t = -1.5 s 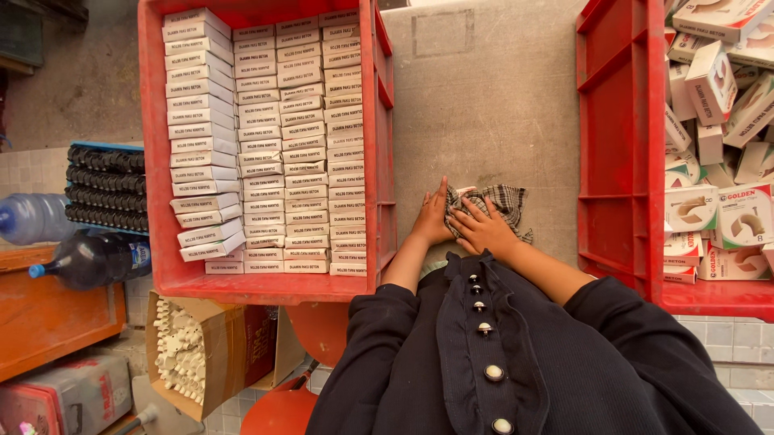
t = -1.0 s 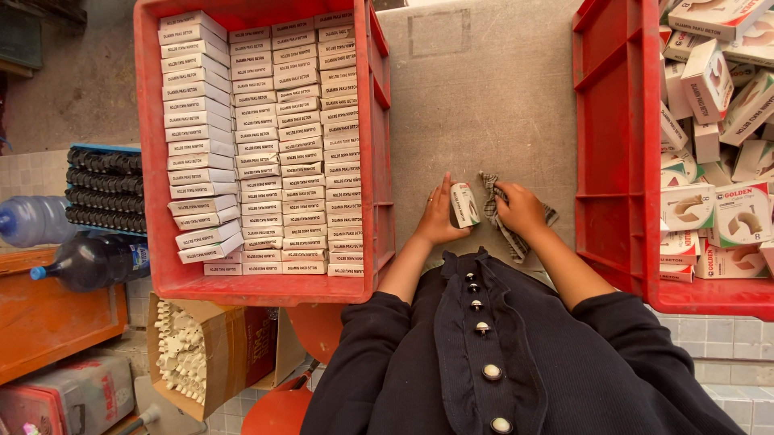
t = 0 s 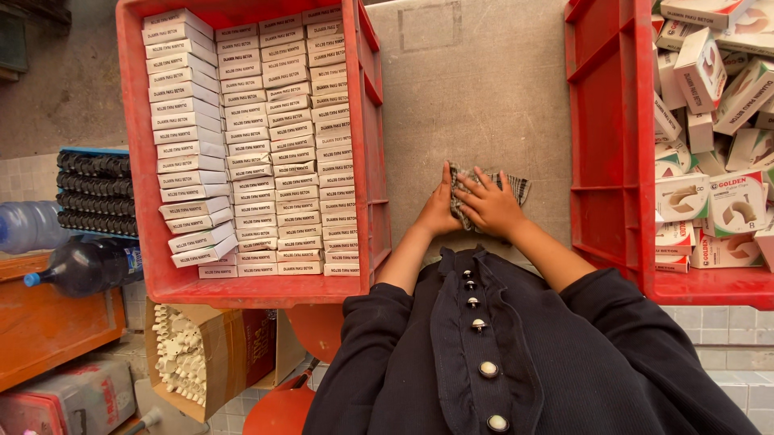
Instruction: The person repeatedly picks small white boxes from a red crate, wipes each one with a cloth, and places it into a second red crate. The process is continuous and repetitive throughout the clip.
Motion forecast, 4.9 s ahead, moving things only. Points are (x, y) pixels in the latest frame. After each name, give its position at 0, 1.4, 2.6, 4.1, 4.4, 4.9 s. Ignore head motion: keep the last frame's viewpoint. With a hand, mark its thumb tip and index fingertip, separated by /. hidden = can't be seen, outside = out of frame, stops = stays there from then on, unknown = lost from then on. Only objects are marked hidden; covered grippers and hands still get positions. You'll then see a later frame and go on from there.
checkered cloth: (486, 197) (518, 186) stops
small white box: (458, 203) (457, 205) (204, 255) (181, 251) (188, 254) (188, 254)
left hand: (466, 223)/(445, 164) (452, 184)/(428, 178) (193, 258)/(167, 260) (197, 252)/(156, 247) (295, 196)/(275, 168) (655, 194)/(677, 152)
right hand: (459, 206)/(451, 190) (474, 190)/(475, 201) (207, 252)/(229, 246) (182, 231)/(219, 232) (274, 168)/(260, 179) (732, 171)/(695, 145)

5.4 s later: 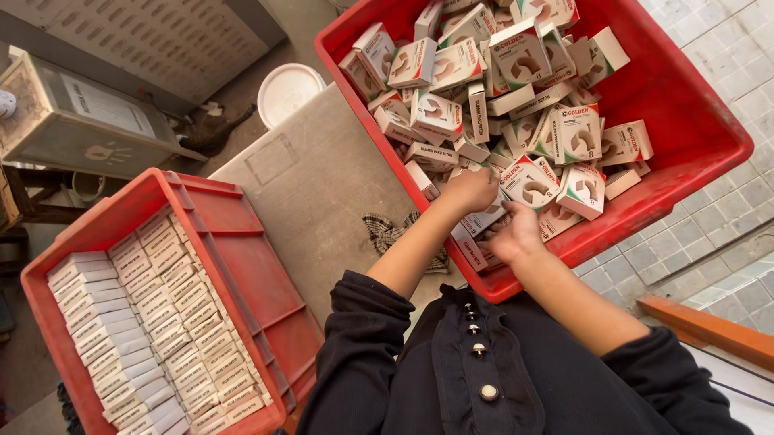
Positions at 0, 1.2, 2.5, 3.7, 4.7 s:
checkered cloth: (399, 238) (403, 240) (375, 265) (408, 254) (378, 265)
small white box: (486, 214) (368, 282) (365, 295) (366, 283) (359, 290)
left hand: (500, 177)/(489, 180) (369, 309)/(345, 269) (369, 316)/(333, 275) (372, 309)/(335, 268) (369, 308)/(340, 272)
right hand: (500, 198)/(508, 210) (369, 271)/(368, 250) (356, 297)/(338, 287) (354, 259)/(371, 252) (346, 298)/(329, 292)

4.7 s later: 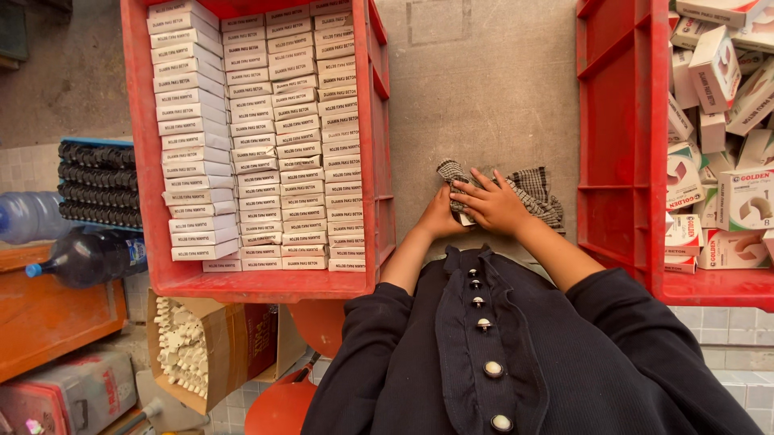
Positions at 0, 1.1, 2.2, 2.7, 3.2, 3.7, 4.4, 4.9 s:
checkered cloth: (508, 193) (522, 206) (527, 199) (528, 205) (529, 203) (528, 210) (530, 209) (508, 196)
left hand: (471, 230)/(458, 180) (463, 235)/(454, 177) (460, 237)/(450, 174) (473, 234)/(473, 167) (482, 231)/(467, 164) (479, 231)/(465, 165) (465, 234)/(462, 170) (458, 230)/(445, 174)
right hand: (462, 209)/(449, 193) (467, 212)/(458, 191) (477, 200)/(468, 179) (506, 189)/(498, 171) (489, 198)/(477, 176) (484, 208)/(471, 191) (494, 179)/(487, 166) (458, 216)/(449, 190)

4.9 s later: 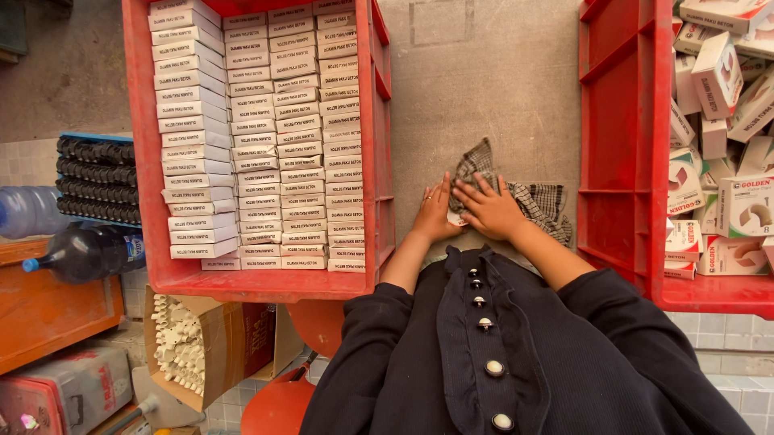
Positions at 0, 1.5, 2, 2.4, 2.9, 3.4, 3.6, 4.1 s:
checkered cloth: (510, 196) (483, 197) stops
small white box: (458, 208) (440, 165) (244, 252) (204, 262) (215, 253) (212, 249) (207, 251) (202, 249)
left hand: (460, 229)/(447, 172) (435, 215)/(381, 170) (230, 256)/(187, 249) (197, 264)/(152, 256) (219, 259)/(168, 247) (216, 260)/(169, 237) (217, 256)/(164, 240) (212, 252)/(166, 236)
right hand: (459, 215)/(451, 189) (488, 184)/(482, 152) (248, 257)/(249, 234) (197, 243)/(208, 245) (218, 233)/(244, 244) (199, 225)/(228, 239) (197, 222)/(231, 229) (162, 195)/(206, 202)

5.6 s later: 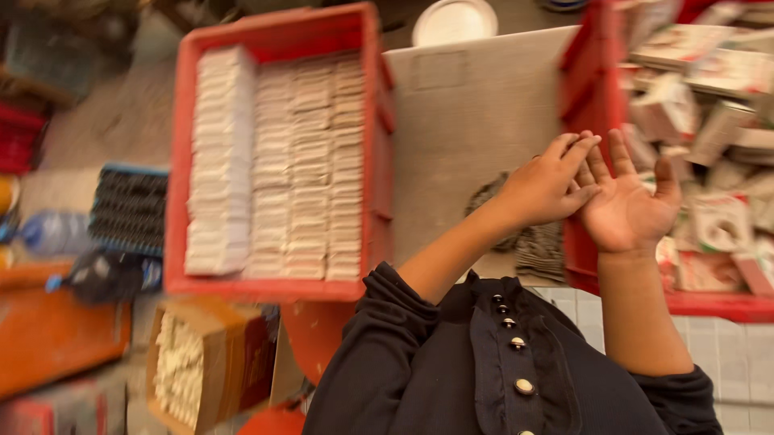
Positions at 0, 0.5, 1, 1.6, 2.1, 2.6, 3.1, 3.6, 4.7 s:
checkered cloth: (527, 236) (527, 236) (527, 236) (527, 236) (526, 226) (526, 239) (501, 236) stops
small white box: (721, 222) (721, 222) (721, 231) (586, 201) (461, 234) (459, 235) (451, 238) (451, 242) (453, 236)
left hand: (596, 192)/(593, 137) (732, 162)/(692, 159) (701, 228)/(727, 200) (588, 244)/(603, 157) (459, 263)/(446, 207) (455, 260)/(452, 208) (448, 260)/(446, 205) (453, 257)/(451, 205) (449, 251)/(449, 200)
right hand: (660, 158)/(615, 135) (765, 227)/(742, 220) (741, 235)/(743, 244) (599, 208)/(614, 176) (483, 222)/(476, 212) (491, 227)/(492, 211) (456, 240)/(447, 216) (451, 254)/(440, 237) (448, 257)/(443, 240)

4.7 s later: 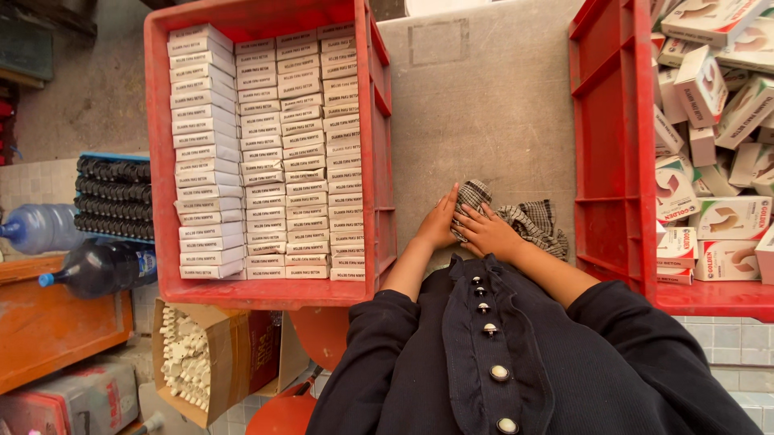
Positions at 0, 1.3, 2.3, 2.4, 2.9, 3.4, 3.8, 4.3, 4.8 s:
checkered cloth: (510, 219) (514, 215) (516, 223) (518, 219) (525, 219) (516, 223) (517, 222) (517, 217) (537, 222)
right hand: (457, 243)/(451, 225) (463, 237)/(459, 211) (467, 225)/(455, 207) (472, 205)/(461, 186) (486, 209)/(477, 188) (462, 233)/(453, 216) (461, 228)/(451, 206) (460, 226)/(449, 213) (496, 182)/(511, 201)

